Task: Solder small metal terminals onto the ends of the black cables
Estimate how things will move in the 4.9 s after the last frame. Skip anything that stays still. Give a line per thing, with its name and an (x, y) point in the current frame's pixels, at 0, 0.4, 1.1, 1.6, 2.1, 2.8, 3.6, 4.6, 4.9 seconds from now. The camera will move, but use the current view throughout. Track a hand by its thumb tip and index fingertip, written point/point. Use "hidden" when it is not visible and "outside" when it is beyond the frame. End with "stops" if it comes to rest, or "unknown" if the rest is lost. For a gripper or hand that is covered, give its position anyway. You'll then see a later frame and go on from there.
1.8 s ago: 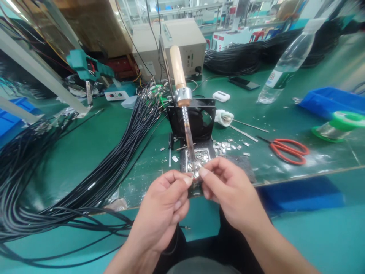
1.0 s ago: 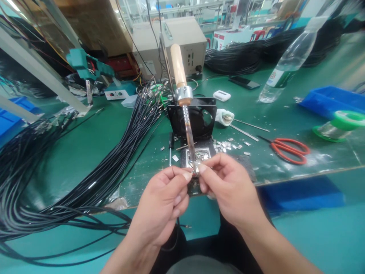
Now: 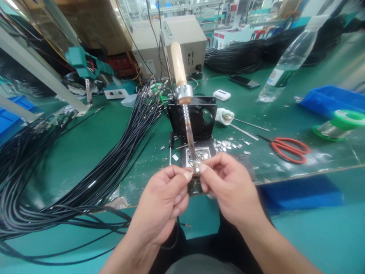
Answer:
right hand: (198, 164)/(204, 172) (198, 164)/(204, 172) (198, 165)/(204, 171) (198, 165)/(204, 173) (197, 164)/(203, 171) (198, 164)/(204, 172) (198, 163)/(204, 171) (201, 166)/(205, 174) (204, 179)/(203, 184)

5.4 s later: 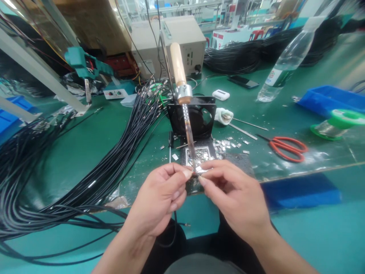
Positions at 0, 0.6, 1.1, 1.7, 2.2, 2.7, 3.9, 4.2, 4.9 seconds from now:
right hand: (203, 179)/(201, 184) (203, 176)/(203, 181) (197, 162)/(204, 171) (197, 162)/(205, 171) (197, 161)/(205, 170) (196, 161)/(206, 170) (197, 161)/(206, 169) (197, 160)/(205, 169) (204, 174)/(205, 178)

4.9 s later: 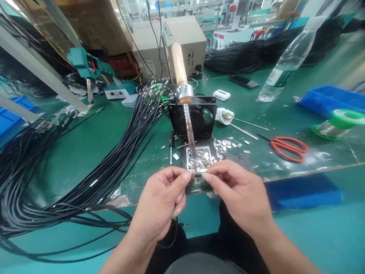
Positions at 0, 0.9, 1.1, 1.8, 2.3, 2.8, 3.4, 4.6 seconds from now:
small metal terminal: (200, 174) (197, 173) (197, 173) (199, 169) (197, 168) (197, 168) (197, 169) (200, 182)
left hand: (195, 171)/(190, 180) (196, 167)/(190, 179) (197, 168)/(190, 180) (198, 168)/(190, 179) (199, 168)/(190, 178) (198, 168)/(190, 178) (199, 168)/(191, 178) (199, 181)/(194, 190)
right hand: (204, 173)/(205, 177) (201, 177)/(200, 181) (200, 177)/(201, 181) (202, 162)/(207, 171) (197, 161)/(206, 170) (197, 162)/(206, 170) (197, 161)/(206, 169) (205, 175)/(210, 185)

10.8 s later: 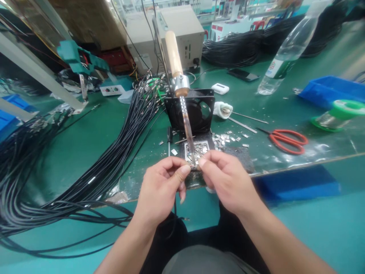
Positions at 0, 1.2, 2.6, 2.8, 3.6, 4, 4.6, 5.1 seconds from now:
right hand: (198, 160)/(204, 174) (198, 161)/(203, 172) (209, 159)/(210, 170) (213, 163)/(213, 174) (210, 171)/(208, 175) (207, 172)/(204, 175) (204, 170)/(202, 174) (206, 163)/(205, 167)

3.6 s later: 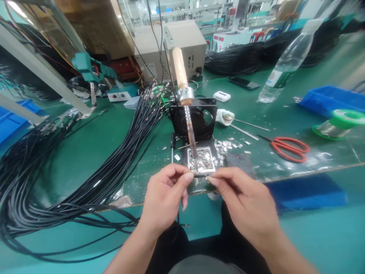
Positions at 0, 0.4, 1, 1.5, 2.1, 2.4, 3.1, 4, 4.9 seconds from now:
black cable: (179, 226) (178, 225) (179, 224) (178, 224) (179, 225) (179, 225) (179, 225) (178, 226) (174, 240)
small metal terminal: (196, 175) (197, 175) (197, 175) (199, 173) (199, 170) (198, 169) (198, 169) (198, 170) (199, 184)
left hand: (194, 171)/(190, 179) (194, 172)/(191, 179) (193, 170)/(190, 178) (193, 171)/(189, 178) (194, 171)/(190, 177) (193, 170)/(190, 177) (194, 169)/(190, 176) (194, 170)/(191, 177) (194, 181)/(194, 189)
right hand: (213, 177)/(212, 181) (210, 178)/(207, 181) (208, 176)/(205, 180) (209, 170)/(209, 173) (200, 161)/(207, 170) (201, 162)/(208, 171) (201, 162)/(207, 171) (200, 165)/(206, 171) (203, 176)/(209, 185)

